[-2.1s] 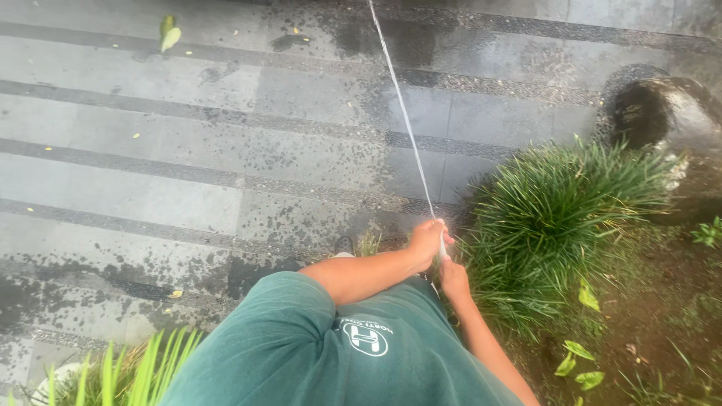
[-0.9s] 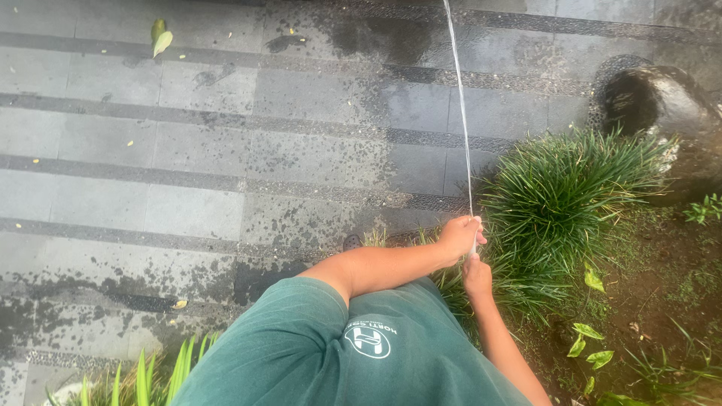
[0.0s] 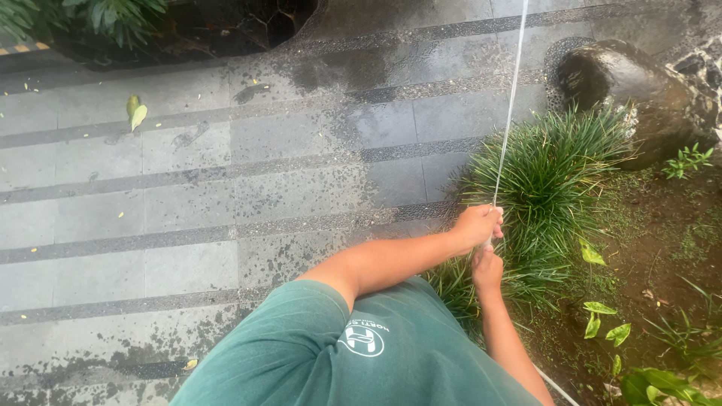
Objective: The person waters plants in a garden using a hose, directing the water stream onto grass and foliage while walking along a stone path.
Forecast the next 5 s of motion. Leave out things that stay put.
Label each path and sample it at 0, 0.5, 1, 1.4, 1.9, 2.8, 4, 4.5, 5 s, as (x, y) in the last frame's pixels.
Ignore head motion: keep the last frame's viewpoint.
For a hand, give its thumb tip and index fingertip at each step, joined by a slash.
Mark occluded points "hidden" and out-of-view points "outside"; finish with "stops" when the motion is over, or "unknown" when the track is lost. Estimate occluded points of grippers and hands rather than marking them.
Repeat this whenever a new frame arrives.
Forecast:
white garden hose: (487, 242) (492, 241) (498, 243) (503, 248) stops
left hand: (500, 211)/(501, 223) (505, 210)/(504, 223) (510, 213)/(510, 225) (520, 216)/(518, 229) stops
right hand: (490, 245)/(475, 265) (493, 245)/(479, 264) (498, 248)/(483, 264) (504, 252)/(488, 270) stops

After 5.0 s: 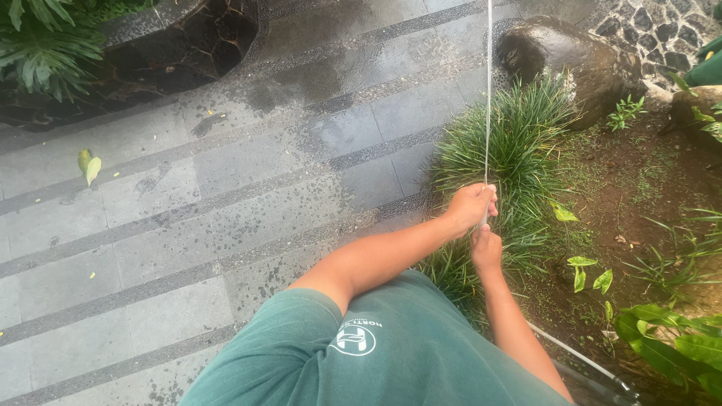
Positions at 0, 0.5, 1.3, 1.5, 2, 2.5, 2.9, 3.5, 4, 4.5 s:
white garden hose: (484, 220) (480, 225) (490, 284) (495, 282) (498, 242) (496, 216) (488, 223) (484, 245) (481, 259) (484, 248)
left hand: (493, 188)/(495, 200) (489, 194)/(490, 206) (511, 267)/(507, 276) (513, 271)/(507, 279) (514, 236)/(509, 241) (512, 213)/(507, 219) (503, 219)/(498, 226) (500, 240)/(495, 246) (498, 257)/(492, 262) (500, 246)/(494, 251)
right hand: (487, 225)/(476, 247) (482, 231)/(471, 251) (498, 287)/(478, 298) (504, 287)/(483, 294) (502, 245)/(481, 251) (498, 215)/(475, 220) (489, 223)/(467, 230) (483, 248)/(461, 253) (480, 259)/(456, 262) (484, 249)/(461, 252)

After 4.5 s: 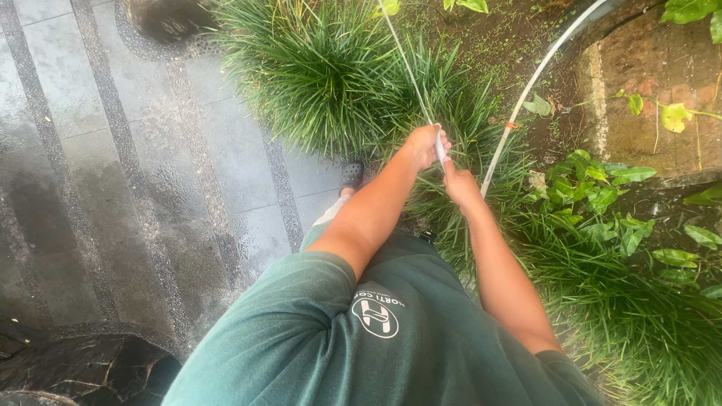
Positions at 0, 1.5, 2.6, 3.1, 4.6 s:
white garden hose: (441, 151) (431, 167) (449, 172) (435, 173) (449, 177)
left hand: (437, 124)/(443, 133) (425, 142)/(431, 149) (446, 148)/(451, 156) (430, 148)/(436, 155) (450, 153)/(453, 161)
right hand: (447, 160)/(445, 187) (438, 174)/(443, 200) (456, 183)/(454, 209) (441, 182)/(444, 208) (455, 188)/(450, 213)

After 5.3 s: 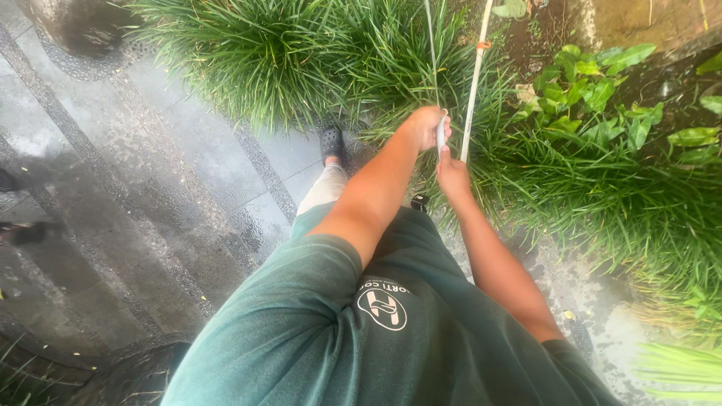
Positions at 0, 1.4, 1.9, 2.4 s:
white garden hose: (441, 138) (425, 140) (413, 122) (410, 76)
left hand: (446, 110)/(448, 118) (430, 114)/(432, 121) (419, 96)/(420, 104) (422, 50)/(422, 66)
right hand: (445, 148)/(438, 174) (428, 151)/(420, 176) (414, 128)/(405, 155) (410, 71)/(395, 97)

